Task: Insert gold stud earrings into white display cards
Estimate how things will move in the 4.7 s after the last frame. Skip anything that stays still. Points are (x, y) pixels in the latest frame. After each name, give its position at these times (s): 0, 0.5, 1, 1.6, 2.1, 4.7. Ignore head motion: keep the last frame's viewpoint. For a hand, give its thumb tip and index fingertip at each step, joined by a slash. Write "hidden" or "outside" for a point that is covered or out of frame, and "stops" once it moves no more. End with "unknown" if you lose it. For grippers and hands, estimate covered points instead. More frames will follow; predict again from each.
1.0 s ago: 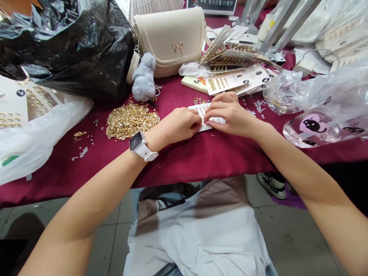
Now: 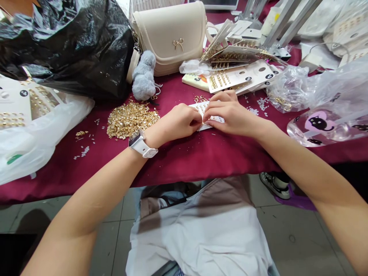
black plastic bag: (72, 51) (72, 51) (72, 51) (72, 51) (72, 51) (83, 37)
left hand: (199, 123)/(199, 127) (197, 124)/(198, 128) (197, 124)/(197, 128) (198, 124)/(196, 128) (196, 124)/(195, 129) (98, 62)/(75, 56)
right hand: (205, 121)/(203, 124) (204, 122)/(203, 124) (204, 121)/(203, 125) (204, 121)/(204, 123) (205, 120)/(204, 122) (228, 86)/(225, 86)

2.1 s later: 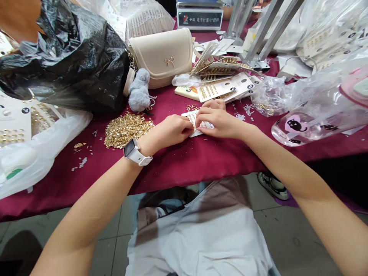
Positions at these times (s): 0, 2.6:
black plastic bag: (74, 63) (82, 52)
left hand: (190, 131)/(188, 135) (98, 79)/(76, 75)
right hand: (197, 127)/(197, 128) (215, 97)/(212, 97)

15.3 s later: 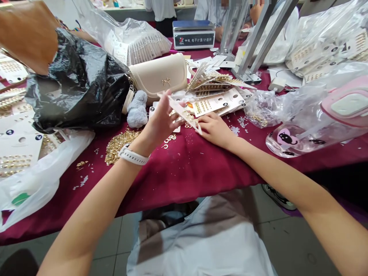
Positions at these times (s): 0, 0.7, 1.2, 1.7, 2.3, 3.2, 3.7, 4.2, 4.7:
white earring display card: (183, 113) (174, 120) (179, 122) (178, 120) (181, 121) (183, 121) (182, 120) (181, 120) (180, 122)
left hand: (164, 93)/(173, 91) (144, 91)/(186, 103) (161, 95)/(186, 105) (164, 102)/(181, 100) (166, 107)/(183, 100) (174, 116)/(183, 100) (175, 120)/(181, 102) (173, 124)/(179, 102) (166, 121)/(180, 105)
right hand: (195, 130)/(193, 128) (198, 128)/(195, 128) (200, 125)/(199, 128) (197, 127)/(200, 123) (199, 128)/(197, 127) (200, 127)/(197, 127) (200, 127)/(194, 130) (198, 128)/(196, 128) (197, 131)/(194, 134)

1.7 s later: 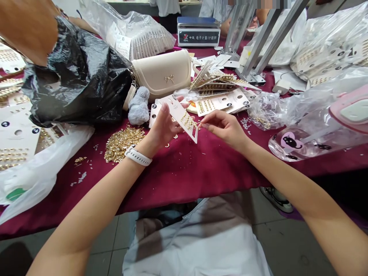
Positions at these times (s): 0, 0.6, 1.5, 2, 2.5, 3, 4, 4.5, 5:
white earring display card: (181, 118) (185, 119) (187, 119) (187, 119) (185, 119) (183, 121) (185, 127) (177, 114) (177, 115)
left hand: (168, 99)/(185, 98) (171, 104)/(188, 98) (179, 115)/(187, 98) (180, 118)/(185, 100) (177, 123)/(184, 100) (171, 119)/(184, 102) (186, 146)/(195, 113) (164, 104)/(197, 104) (169, 119)/(192, 102)
right hand: (201, 126)/(203, 122) (202, 128)/(200, 127) (204, 127)/(201, 127) (204, 126)/(197, 129) (202, 127)/(199, 128) (201, 131)/(197, 134) (195, 137)/(191, 138) (197, 128)/(199, 128) (195, 134)/(195, 134)

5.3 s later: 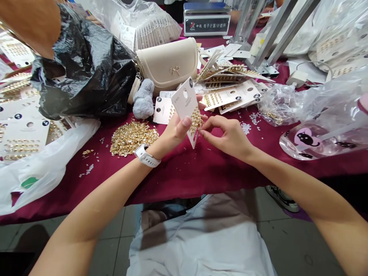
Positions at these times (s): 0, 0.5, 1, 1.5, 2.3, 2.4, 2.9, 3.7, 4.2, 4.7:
white earring display card: (187, 110) (196, 115) (205, 121) (186, 112) (179, 105) (180, 105) (185, 109) (190, 116) stops
left hand: (179, 117)/(202, 100) (201, 134)/(212, 107) (210, 154)/(213, 108) (170, 85)/(203, 104) (158, 84)/(188, 89) (161, 83)/(191, 90) (171, 88)/(198, 98) (172, 94)/(204, 108) (181, 94)/(204, 109) unknown
right hand: (202, 132)/(204, 136) (203, 135)/(204, 138) (202, 130)/(201, 133) (214, 112)/(213, 115) (205, 125)/(205, 126) (205, 123)/(206, 124) (202, 118)/(207, 119) (203, 122)/(202, 125) (203, 124)/(199, 130) (206, 128)/(196, 132)

